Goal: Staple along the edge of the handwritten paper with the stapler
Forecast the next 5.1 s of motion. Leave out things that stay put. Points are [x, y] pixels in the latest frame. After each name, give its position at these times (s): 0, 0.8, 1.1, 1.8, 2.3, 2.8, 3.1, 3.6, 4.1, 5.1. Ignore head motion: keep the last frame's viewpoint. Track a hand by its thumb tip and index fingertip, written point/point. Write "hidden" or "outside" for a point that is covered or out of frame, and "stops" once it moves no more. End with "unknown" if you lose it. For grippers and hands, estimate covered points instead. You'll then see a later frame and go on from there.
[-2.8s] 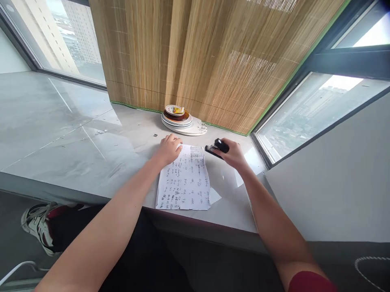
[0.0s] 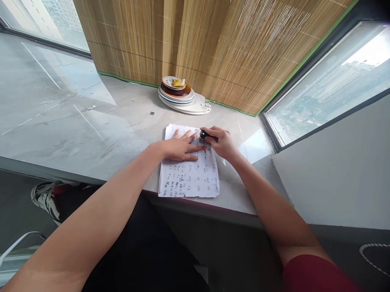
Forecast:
black stapler with orange button: [208, 136] [206, 137] [203, 138] [207, 135] [204, 136] [202, 138] [200, 139] [219, 132] [221, 130] [186, 146]
left hand: [198, 161]/[206, 148] [199, 160]/[206, 148] [199, 160]/[205, 148] [199, 160]/[206, 148] [198, 160]/[206, 147] [198, 159]/[205, 146] [198, 159]/[205, 148] [197, 159]/[204, 148] [188, 148]/[194, 142] [162, 128]/[165, 124]
right hand: [207, 136]/[198, 131] [206, 137]/[195, 131] [205, 138]/[195, 136] [207, 135]/[198, 129] [206, 137]/[195, 131] [205, 138]/[194, 133] [202, 140]/[192, 136] [220, 131]/[216, 123] [219, 131]/[220, 120] [198, 145]/[191, 144]

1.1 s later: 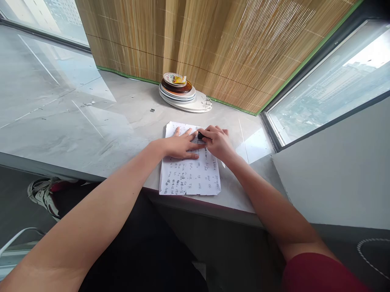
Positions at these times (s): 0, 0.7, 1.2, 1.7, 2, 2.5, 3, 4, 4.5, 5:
black stapler with orange button: [204, 136] [207, 133] [204, 134] [203, 136] [201, 137] [220, 130] [222, 128] [186, 144] [184, 142] [181, 133]
left hand: [199, 158]/[206, 146] [199, 158]/[206, 146] [198, 158]/[206, 145] [198, 157]/[206, 144] [198, 157]/[206, 146] [197, 157]/[204, 146] [189, 146]/[194, 139] [162, 125]/[166, 121] [148, 119]/[154, 117] [144, 120]/[151, 121]
right hand: [206, 136]/[196, 134] [208, 133]/[199, 127] [207, 135]/[196, 129] [206, 135]/[194, 131] [202, 138]/[192, 134] [221, 129]/[217, 121] [220, 129]/[221, 118] [199, 143]/[192, 142] [183, 150]/[181, 141] [186, 144]/[175, 133]

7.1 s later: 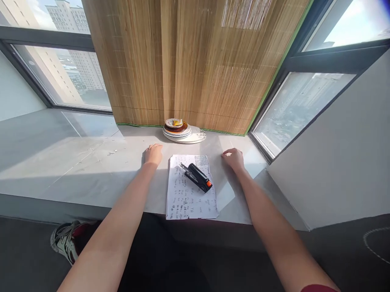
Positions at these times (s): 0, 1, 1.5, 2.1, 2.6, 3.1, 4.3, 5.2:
black stapler with orange button: [198, 177] [198, 176] [198, 177] [198, 177] [199, 177] [200, 176] [225, 163] [218, 165]
handwritten white paper: [191, 187] [191, 187] [191, 187] [191, 187] [191, 187] [191, 187] [190, 191] [191, 196]
left hand: [158, 152]/[164, 149] [183, 158]/[184, 161] [185, 162]/[190, 161] [185, 167]/[189, 169] [182, 165]/[183, 163] [192, 173]/[193, 160] [199, 184]/[199, 175] [199, 186]/[207, 176]
right hand: [224, 154]/[223, 154] [191, 176]/[186, 165] [191, 175]/[185, 165] [191, 175]/[185, 165] [192, 175]/[186, 165] [194, 173]/[187, 166] [221, 162]/[216, 156] [214, 164]/[207, 160]

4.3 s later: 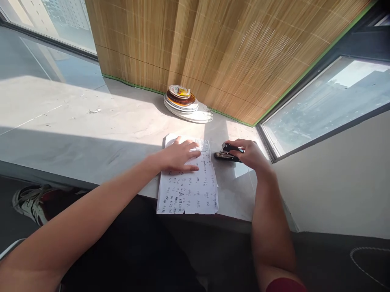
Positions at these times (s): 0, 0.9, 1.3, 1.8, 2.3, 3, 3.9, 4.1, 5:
black stapler with orange button: [229, 152] [221, 153] [217, 153] [208, 152] [206, 153] [206, 152] [200, 152] [206, 153] [172, 153]
left hand: [198, 170]/[199, 160] [199, 173]/[209, 163] [198, 174]/[211, 164] [197, 175]/[208, 164] [198, 175]/[209, 165] [198, 175]/[209, 165] [198, 176]/[207, 166] [198, 175]/[208, 165] [155, 119]/[160, 125]
right hand: [228, 150]/[222, 143] [220, 151]/[212, 145] [215, 153]/[206, 146] [209, 152]/[197, 147] [205, 153]/[194, 148] [206, 152]/[195, 149] [205, 156]/[195, 153] [206, 154]/[198, 149] [172, 159]/[175, 158]

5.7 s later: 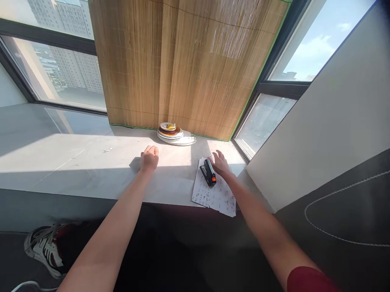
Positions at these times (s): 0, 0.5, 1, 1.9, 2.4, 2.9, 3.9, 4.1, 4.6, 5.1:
handwritten white paper: [214, 187] [170, 182] [162, 185] [189, 183] stops
left hand: [156, 149]/[159, 154] [120, 150]/[131, 151] [129, 153]/[134, 156] [168, 168]/[174, 163] [172, 166]/[176, 165] [173, 169]/[175, 168] [172, 171]/[176, 167] stops
right hand: [210, 157]/[212, 156] [165, 155]/[170, 150] [159, 156]/[164, 150] [199, 164]/[193, 160] [201, 168]/[197, 168] [200, 167]/[195, 164] [202, 166]/[197, 166] stops

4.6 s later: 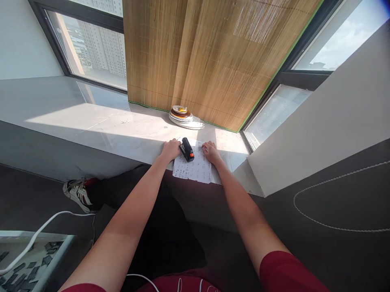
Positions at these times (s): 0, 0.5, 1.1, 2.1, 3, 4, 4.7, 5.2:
black stapler with orange button: [186, 149] [186, 149] [185, 148] [191, 150] [175, 144] [194, 149] stops
left hand: [177, 147]/[181, 145] [177, 148]/[182, 145] [174, 149]/[177, 147] [168, 134]/[171, 133] [160, 137]/[165, 133] [157, 126]/[171, 124] [156, 131]/[162, 132] [166, 133]/[168, 133]
right hand: [204, 148]/[201, 148] [203, 148]/[201, 148] [183, 152]/[188, 149] [196, 153]/[198, 152] [183, 149]/[173, 145] [171, 139]/[168, 139] [219, 144]/[217, 146] [219, 149]/[218, 153]

